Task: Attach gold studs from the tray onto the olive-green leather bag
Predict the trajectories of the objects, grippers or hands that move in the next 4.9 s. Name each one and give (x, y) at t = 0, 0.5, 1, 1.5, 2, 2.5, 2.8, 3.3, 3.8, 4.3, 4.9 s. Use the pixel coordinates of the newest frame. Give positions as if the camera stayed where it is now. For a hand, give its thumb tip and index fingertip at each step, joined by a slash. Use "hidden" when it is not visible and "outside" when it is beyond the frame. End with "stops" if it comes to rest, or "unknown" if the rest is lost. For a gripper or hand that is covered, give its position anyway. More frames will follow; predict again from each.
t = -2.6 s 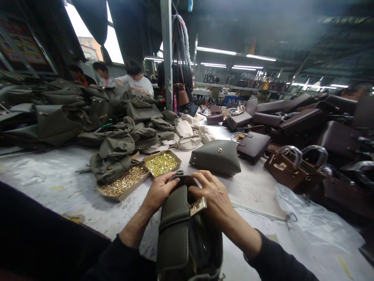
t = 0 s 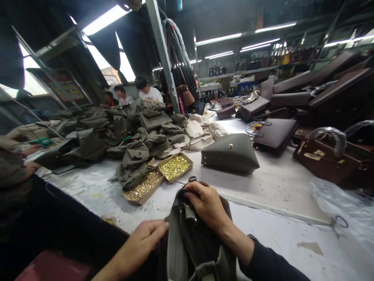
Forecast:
olive-green leather bag with zipper: (196, 238) (188, 233) (179, 228) (179, 222) (172, 224) (172, 223) (173, 222) (174, 221) (173, 222) (181, 230) (183, 243)
small gold stud: hidden hidden hidden hidden hidden hidden hidden hidden hidden (168, 150) (189, 207)
left hand: (167, 226)/(161, 242) (184, 208)/(186, 190) (179, 203)/(185, 202) (182, 204)/(188, 202) (182, 207)/(188, 206) (182, 208)/(187, 206) (183, 207)/(188, 206) (182, 208)/(187, 206) (182, 209)/(186, 207) (182, 203)/(188, 201) (184, 202)/(190, 204)
right hand: (188, 194)/(185, 193) (191, 195)/(187, 194) (184, 206)/(184, 207) (180, 162)/(178, 164) (183, 168)/(183, 169) (181, 169)/(184, 167) (181, 169)/(184, 168) (181, 171)/(183, 168) (181, 168)/(182, 167) (169, 153)/(172, 153) (191, 212)/(192, 213)

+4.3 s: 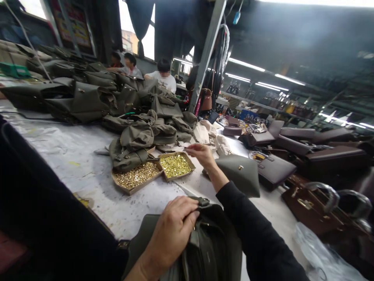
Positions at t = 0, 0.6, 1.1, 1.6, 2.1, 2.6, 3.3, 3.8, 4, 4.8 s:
olive-green leather bag with zipper: (190, 244) (204, 266) (204, 268) (201, 266) (204, 268) (203, 265) (206, 262) (209, 263) stops
small gold stud: (186, 148) (219, 225) (212, 220) (210, 218) (210, 220) (209, 222) (211, 227) (218, 235) (215, 237) (222, 228)
left hand: (196, 213)/(203, 213) (202, 213)/(206, 217) (206, 218)/(208, 226) (203, 218)/(207, 223) (203, 220)/(209, 222) (205, 225)/(209, 232) (196, 219)/(205, 210) (204, 213)/(216, 207) (209, 213)/(215, 207) (221, 205)/(221, 201)
right hand: (186, 152)/(188, 153) (221, 232)/(224, 233) (215, 226)/(216, 227) (214, 224)/(215, 226) (212, 225)/(214, 229) (209, 224)/(214, 222) (217, 230)/(215, 232) (223, 240)/(221, 243) (220, 244)/(218, 248) (227, 231)/(224, 233)

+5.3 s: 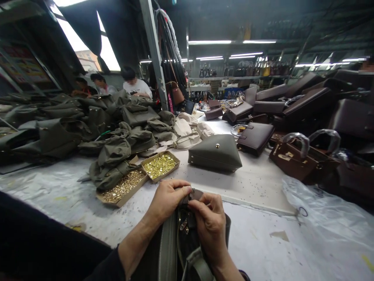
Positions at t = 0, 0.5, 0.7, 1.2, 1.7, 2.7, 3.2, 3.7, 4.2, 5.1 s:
right hand: (198, 205)/(189, 204) (196, 204)/(188, 202) (194, 203)/(187, 202) (195, 201)/(189, 200) (197, 199)/(191, 201) (196, 203)/(189, 203) (196, 201)/(190, 202) (197, 200)/(192, 199) (196, 197)/(192, 195) (191, 198)/(192, 194)

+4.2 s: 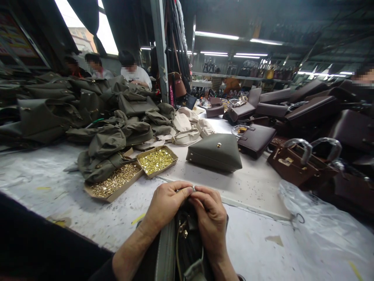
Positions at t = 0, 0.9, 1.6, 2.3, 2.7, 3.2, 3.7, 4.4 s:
olive-green leather bag with zipper: (180, 240) (179, 240) (182, 241) (190, 242) (187, 245) (185, 244) (186, 245) (182, 248)
left hand: (192, 189)/(194, 189) (190, 190)/(192, 190) (187, 197)/(192, 186) (188, 195)/(191, 186) (186, 197)/(188, 187) (187, 196)/(186, 187) (185, 193)/(184, 189) (186, 193)/(183, 189)
right hand: (196, 199)/(192, 197) (190, 199)/(191, 195) (193, 194)/(192, 191) (194, 195)/(195, 188) (193, 196)/(194, 189) (195, 195)/(195, 196) stops

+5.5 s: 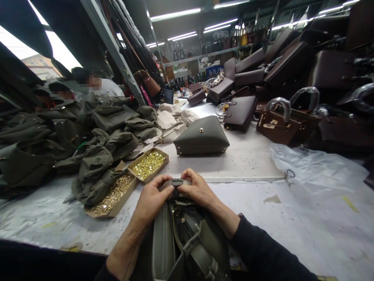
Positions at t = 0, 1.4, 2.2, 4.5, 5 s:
olive-green leather bag with zipper: (182, 236) (180, 236) (180, 233) hidden (161, 226)
awl with white wrapped handle: hidden hidden hidden (51, 224) (21, 242)
left hand: (175, 185)/(173, 179) (171, 184)/(167, 182) (170, 191)/(170, 189) (59, 216)/(51, 214) (29, 222)/(35, 226)

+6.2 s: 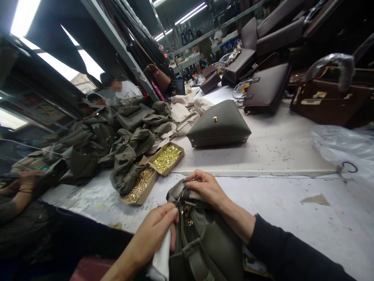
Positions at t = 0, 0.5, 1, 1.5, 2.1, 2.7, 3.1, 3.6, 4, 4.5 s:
olive-green leather bag with zipper: (193, 238) (196, 236) (197, 238) (195, 238) (194, 234) (192, 228) (191, 219) (190, 220) (189, 224) (186, 225)
awl with white wrapped handle: (165, 244) (166, 239) (167, 241) (167, 237) (169, 236) (173, 235) (166, 226) (163, 229) (166, 232) (168, 233)
left hand: (184, 208)/(178, 224) (184, 206)/(181, 219) (184, 207)/(180, 219) (184, 206)/(179, 217) (181, 203)/(181, 215) (182, 199)/(183, 213) (179, 197)/(182, 207) (178, 197)/(181, 208) (181, 199)/(181, 210) (181, 198)/(181, 212)

